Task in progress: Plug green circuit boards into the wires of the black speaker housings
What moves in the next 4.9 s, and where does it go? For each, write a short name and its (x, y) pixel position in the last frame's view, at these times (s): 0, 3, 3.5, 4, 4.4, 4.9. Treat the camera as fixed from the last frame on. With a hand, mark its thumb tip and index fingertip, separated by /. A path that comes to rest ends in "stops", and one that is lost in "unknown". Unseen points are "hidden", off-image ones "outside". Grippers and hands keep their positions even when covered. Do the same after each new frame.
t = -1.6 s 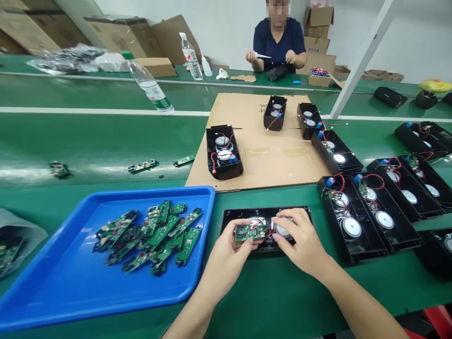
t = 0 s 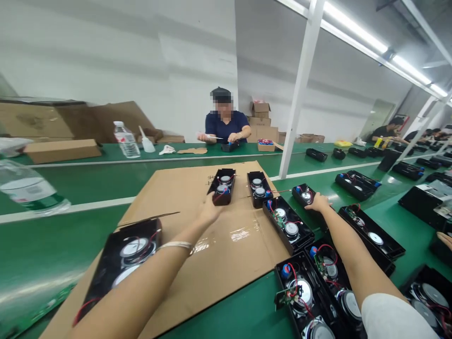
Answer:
black speaker housing: (307, 198) (308, 211) stops
black speaker housing: (223, 186) outside outside stops
right hand: (310, 203)/(315, 198) outside outside unknown

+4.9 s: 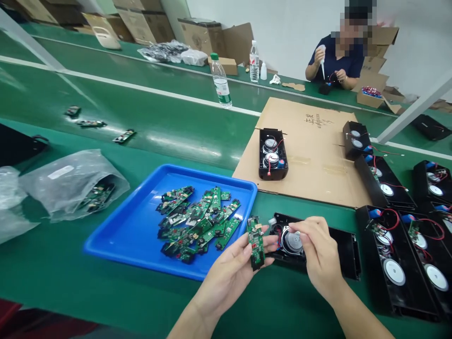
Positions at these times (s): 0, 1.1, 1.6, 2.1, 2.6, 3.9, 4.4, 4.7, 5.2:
green circuit board: (256, 242) (254, 234) (259, 241) (255, 252) (291, 268) (295, 261) (294, 252) (298, 251) (302, 247)
left hand: (256, 241)/(264, 229) (246, 243)/(250, 228) (253, 255)/(256, 239) (258, 263)/(256, 245) (298, 271)/(295, 259) (299, 258)/(309, 257) (301, 257)/(300, 246) (303, 256)/(300, 243) (309, 251)/(305, 240)
right hand: (301, 237)/(286, 232) (267, 245)/(259, 251) (269, 249)/(260, 257) (273, 259)/(269, 257) (334, 260)/(323, 262) (311, 253)/(303, 251) (312, 233)/(304, 234) (319, 249)/(310, 255) (320, 251)/(311, 259)

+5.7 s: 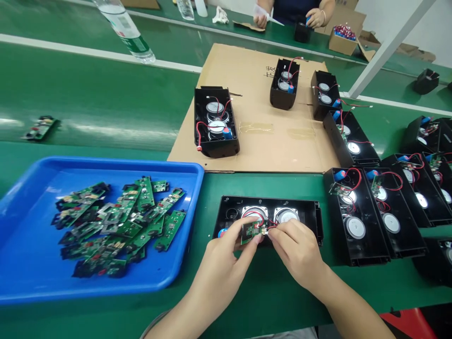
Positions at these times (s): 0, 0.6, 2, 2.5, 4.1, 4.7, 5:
black speaker housing: (269, 220) (269, 220) outside (380, 122) (393, 123) stops
black speaker housing: (285, 84) (285, 84) (285, 84) (287, 84) (271, 226) stops
green circuit board: (254, 230) (256, 232) outside hidden hidden hidden hidden
green circuit board: hidden hidden hidden hidden outside (27, 133) (78, 149)
left hand: (261, 234)/(262, 222) (259, 239)/(263, 227) (269, 135)/(258, 124) (285, 105)/(282, 94) (178, 192)/(186, 181) unknown
right hand: (273, 234)/(265, 240) (273, 233)/(265, 235) outside (371, 119)/(386, 116) (261, 223)/(260, 195) (277, 218)/(270, 222) (264, 226)/(270, 208)

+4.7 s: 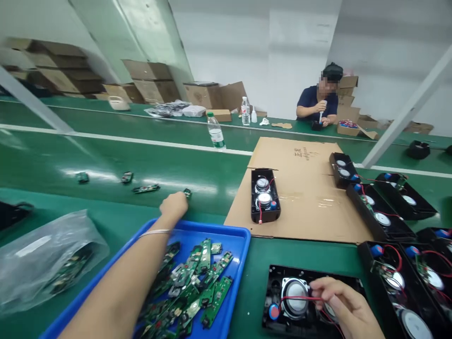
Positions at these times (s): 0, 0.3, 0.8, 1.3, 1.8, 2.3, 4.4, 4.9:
green circuit board: (192, 222) (206, 229) (266, 330) (258, 330) outside outside outside (316, 326)
right hand: (329, 299)/(321, 303) (322, 307)/(319, 286) (296, 315)/(290, 328) (293, 306)/(285, 307) (284, 333)/outside outside (325, 304)/(322, 308) (317, 317)/(316, 331)

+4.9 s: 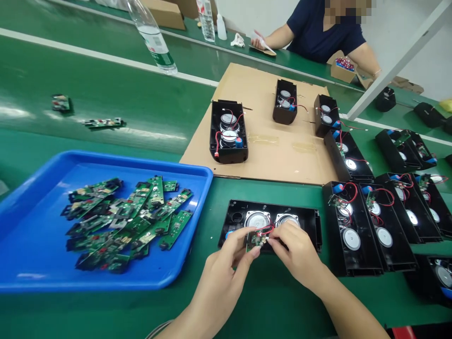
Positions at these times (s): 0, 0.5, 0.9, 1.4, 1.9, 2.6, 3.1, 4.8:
green circuit board: (258, 240) (256, 241) (253, 242) (252, 245) (258, 229) (259, 237) (256, 244) (254, 242)
left hand: (255, 246)/(258, 232) (253, 248)/(262, 233) (251, 248)/(256, 235) (254, 251)/(251, 240) (257, 238)/(254, 224) (255, 243)/(264, 231) (251, 251)/(268, 240) (263, 237)/(243, 233)
right hand: (271, 236)/(269, 246) (268, 238)/(263, 235) (262, 243)/(259, 234) (277, 214)/(276, 209) (278, 231)/(269, 234) (273, 236)/(271, 246) (265, 238)/(264, 232) (274, 272)/(268, 203)

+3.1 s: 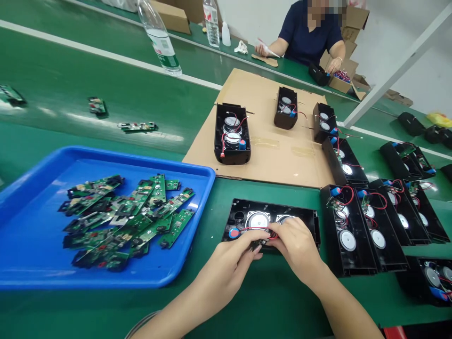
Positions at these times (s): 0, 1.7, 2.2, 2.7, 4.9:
black speaker housing: (273, 226) (274, 232) (370, 163) (382, 147) (395, 160)
black speaker housing: (286, 107) (286, 107) (286, 107) (288, 110) (279, 251)
green circuit board: (260, 242) (259, 238) (385, 137) hidden hidden
left hand: (254, 248)/(271, 238) (269, 234)/(248, 231) unknown
right hand: (268, 236)/(266, 231) (275, 271)/(270, 204) (368, 227)/(407, 136) (371, 150)/(389, 141) unknown

